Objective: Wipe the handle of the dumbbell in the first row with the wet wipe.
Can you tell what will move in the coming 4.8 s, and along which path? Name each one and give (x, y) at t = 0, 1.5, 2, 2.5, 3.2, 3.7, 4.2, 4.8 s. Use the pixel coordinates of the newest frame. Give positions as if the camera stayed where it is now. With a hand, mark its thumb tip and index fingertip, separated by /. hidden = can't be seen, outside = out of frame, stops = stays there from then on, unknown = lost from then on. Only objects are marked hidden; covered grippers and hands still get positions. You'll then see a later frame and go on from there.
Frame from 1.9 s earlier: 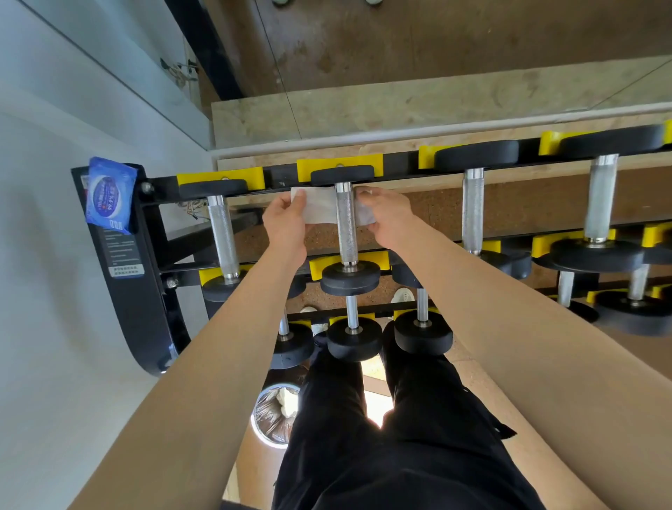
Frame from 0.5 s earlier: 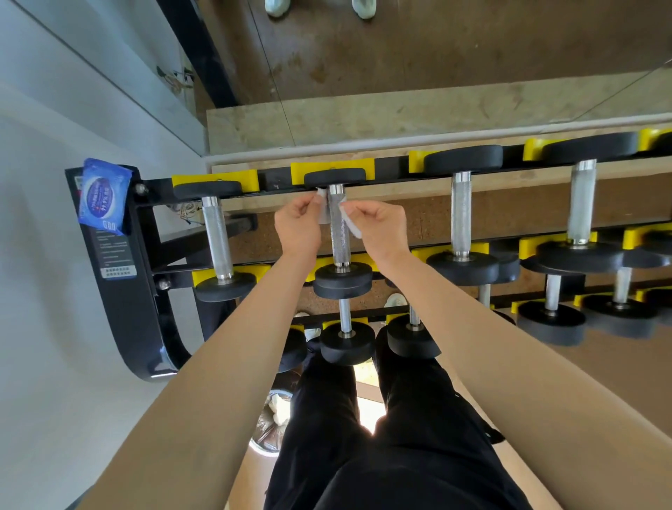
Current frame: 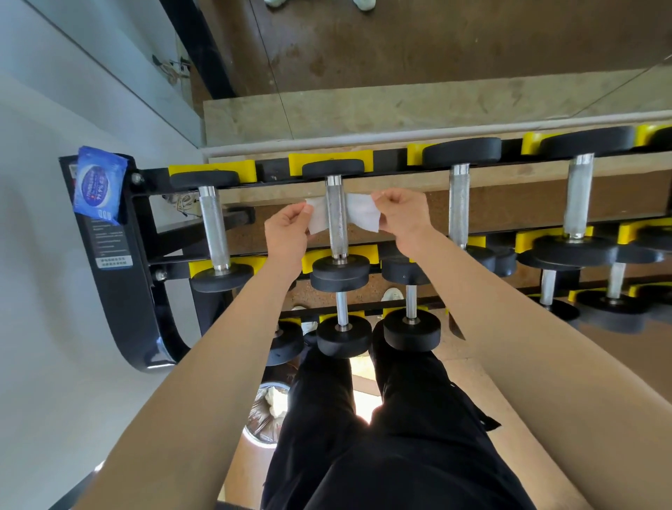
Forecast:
white wet wipe: (344, 212) (335, 231) (313, 198) (320, 205) (524, 208) (475, 229) (454, 230) (501, 237)
left hand: (308, 210)/(310, 205) (295, 222)/(297, 218) (277, 191)/(283, 189) (306, 207)/(315, 210) (448, 260)/(441, 247) (450, 260)/(442, 249) (445, 266)/(442, 251) (491, 234)/(490, 237)
right hand: (373, 197)/(371, 201) (372, 221)/(368, 227) (353, 183)/(346, 187) (360, 214)/(361, 200) (533, 214)/(523, 226) (493, 237)/(475, 225) (481, 247)/(454, 237) (508, 232)/(527, 231)

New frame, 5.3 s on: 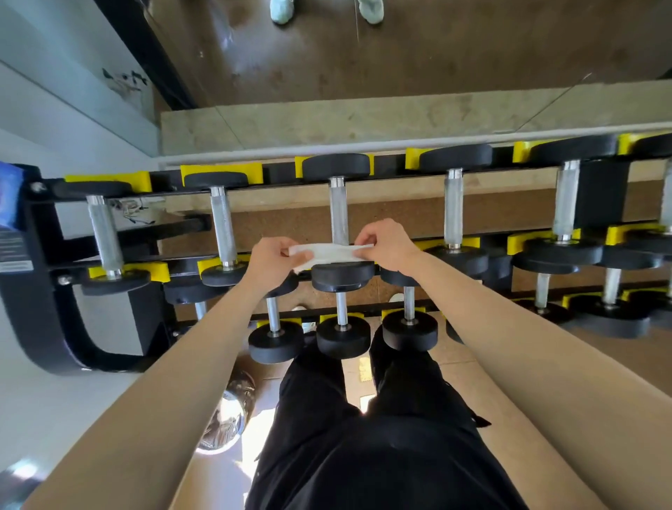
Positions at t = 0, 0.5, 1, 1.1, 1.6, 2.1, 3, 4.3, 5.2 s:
white wet wipe: (330, 254) (340, 243) (341, 228) (327, 222) (342, 187) (349, 188) (331, 244) (326, 220) (337, 244)
left hand: (309, 251)/(301, 259) (309, 241)/(306, 237) (315, 227)/(309, 230) (298, 221)/(290, 221) (312, 185)/(311, 195) (324, 188)/(324, 197) (303, 240)/(294, 244) (318, 211)/(319, 211) (313, 245)/(310, 248)
right hand: (358, 254)/(356, 248) (367, 237)/(369, 236) (379, 220)/(377, 216) (361, 216)/(360, 214) (373, 179)/(367, 189) (378, 185)/(372, 197) (360, 239)/(373, 252) (362, 228)/(362, 196) (362, 253)/(372, 253)

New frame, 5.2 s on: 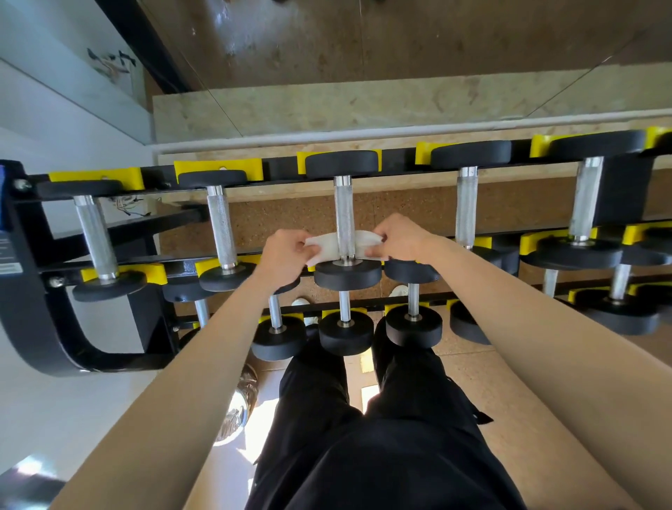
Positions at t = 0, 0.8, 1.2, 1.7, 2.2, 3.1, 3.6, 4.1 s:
white wet wipe: (342, 245) (354, 219) (350, 204) (342, 190) (329, 201) (337, 237) (351, 246) (336, 246)
left hand: (317, 246)/(313, 249) (326, 227)/(326, 230) (326, 214)/(327, 212) (316, 188)/(317, 186) (316, 211)/(320, 218) (322, 251)/(324, 251) (319, 253)/(307, 266) (314, 254)/(306, 268)
right hand: (368, 255)/(379, 255) (379, 216)/(393, 225) (383, 196)/(374, 191) (364, 194)/(363, 185) (354, 201)/(352, 193) (360, 230)/(370, 244) (375, 256)/(386, 268) (366, 247)/(361, 245)

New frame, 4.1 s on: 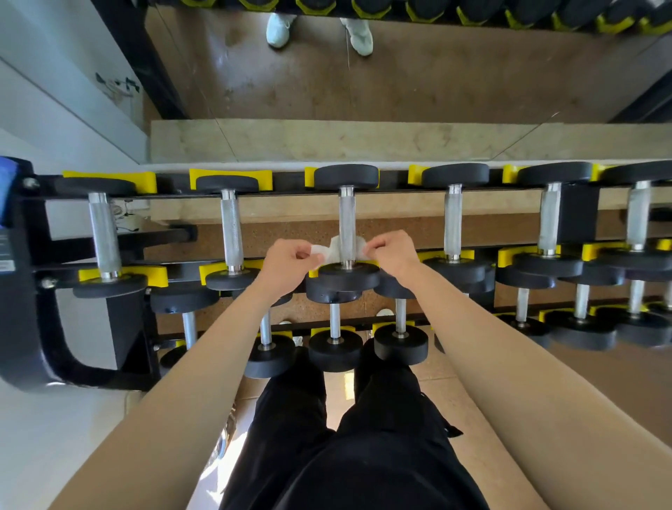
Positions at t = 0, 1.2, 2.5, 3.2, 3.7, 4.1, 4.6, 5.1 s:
white wet wipe: (340, 250) (485, 234) (464, 252) (452, 256) (437, 257) (435, 255) (446, 240) (445, 215)
left hand: (320, 256)/(313, 268) (438, 255)/(434, 250) (450, 260)/(436, 248) (428, 256)/(423, 258) (419, 251)/(405, 254) (403, 249)/(402, 250) (427, 235)/(415, 243) (428, 205)/(418, 216)
right hand: (366, 252)/(362, 251) (494, 235)/(491, 226) (464, 249)/(460, 250) (475, 247)/(472, 247) (466, 258)/(462, 256) (460, 256)/(461, 254) (469, 230)/(474, 232) (475, 201)/(477, 207)

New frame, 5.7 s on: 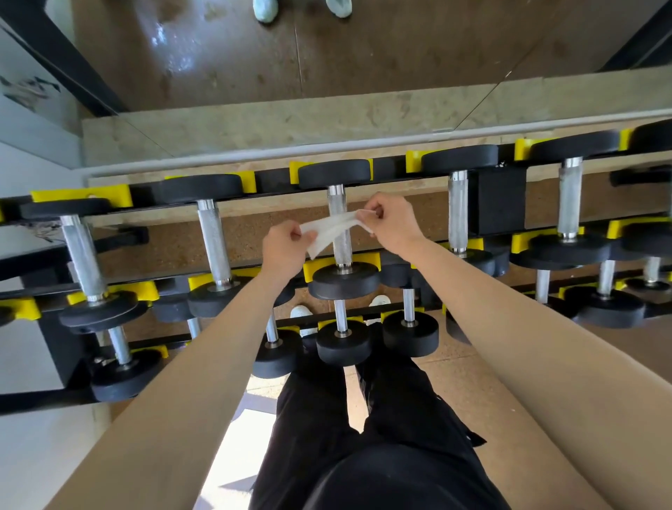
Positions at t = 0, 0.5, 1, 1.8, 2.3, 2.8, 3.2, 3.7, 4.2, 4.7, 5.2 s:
white wet wipe: (333, 228) (344, 262) (330, 232) (323, 202) (292, 213) (316, 203) (348, 198) (340, 207) (327, 233) (338, 258) (336, 232)
left hand: (311, 231)/(303, 242) (321, 261)/(309, 265) (302, 219)/(294, 229) (294, 198)/(297, 209) (284, 210)/(282, 205) (296, 198)/(299, 195) (307, 194)/(308, 197) (301, 212)/(309, 208) (294, 242)/(297, 236) (299, 257)/(304, 255) (309, 216)/(313, 213)
right hand: (360, 211)/(365, 215) (372, 253)/(379, 254) (360, 219)/(366, 225) (357, 196)/(355, 209) (363, 197)/(365, 200) (349, 190)/(343, 193) (372, 193)/(369, 191) (369, 201)/(369, 197) (362, 234)/(362, 228) (372, 257)/(369, 253) (371, 234)/(367, 230)

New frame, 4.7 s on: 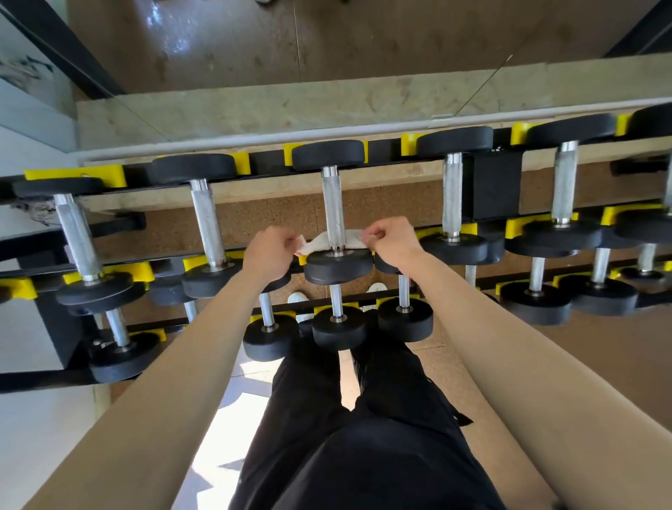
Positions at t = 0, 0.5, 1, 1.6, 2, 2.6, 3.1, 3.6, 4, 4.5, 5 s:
white wet wipe: (333, 241) (331, 214) (341, 181) (320, 180) (344, 205) (490, 220) (472, 211) (435, 222) (487, 180) (481, 234) (483, 221)
left hand: (294, 239)/(298, 238) (303, 198)/(308, 196) (304, 178)/(312, 176) (302, 180)/(307, 176) (317, 194)/(331, 195) (444, 252)/(437, 238) (455, 255)/(432, 241) (455, 255)/(433, 238) (456, 257)/(434, 240) (455, 253)/(440, 230) (461, 223)/(466, 220)
right hand: (366, 240)/(363, 236) (365, 217)/(361, 213) (376, 175)/(378, 167) (349, 183)/(346, 175) (370, 231)/(372, 206) (500, 222)/(493, 211) (470, 225)/(466, 232) (454, 237)/(454, 235) (505, 179)/(492, 172) (483, 243)/(483, 237) (490, 224)/(508, 228)

